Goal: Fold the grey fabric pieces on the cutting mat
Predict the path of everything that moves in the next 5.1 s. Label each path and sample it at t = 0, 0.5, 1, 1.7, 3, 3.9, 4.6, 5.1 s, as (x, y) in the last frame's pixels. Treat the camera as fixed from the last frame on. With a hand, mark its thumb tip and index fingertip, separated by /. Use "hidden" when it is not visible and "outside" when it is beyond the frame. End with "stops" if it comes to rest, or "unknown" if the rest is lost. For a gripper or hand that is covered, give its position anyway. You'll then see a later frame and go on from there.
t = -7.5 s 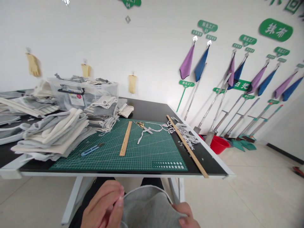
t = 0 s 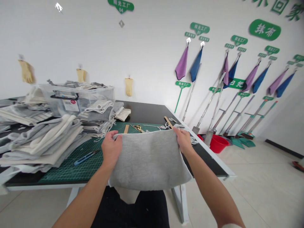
grey fabric piece with white edging: (149, 160) (151, 153) (154, 124) (157, 162) (155, 154) (153, 159) (154, 160) (151, 163)
left hand: (120, 135)/(117, 132) (123, 125)/(121, 122) (122, 109)/(119, 106) (126, 160)/(128, 155) (129, 137)/(130, 134) (141, 162)/(141, 154) (146, 179)/(149, 170) (135, 179)/(141, 177)

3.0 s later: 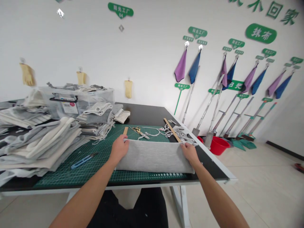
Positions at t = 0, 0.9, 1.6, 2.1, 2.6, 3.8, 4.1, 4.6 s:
grey fabric piece with white edging: (153, 157) (152, 162) (152, 163) (149, 166) (151, 166) (155, 157) (155, 159) (156, 160)
left hand: (128, 140)/(128, 137) (139, 166)/(139, 157) (144, 183)/(147, 174) (133, 183)/(139, 181) (133, 185)/(140, 183) (127, 142)/(126, 138) (128, 143)/(128, 140) (128, 140)/(127, 134)
right hand: (181, 144)/(184, 149) (163, 164)/(161, 164) (151, 182)/(146, 179) (161, 187)/(157, 175) (165, 189)/(160, 175) (185, 146)/(185, 143) (184, 149)/(183, 146) (184, 146)/(185, 143)

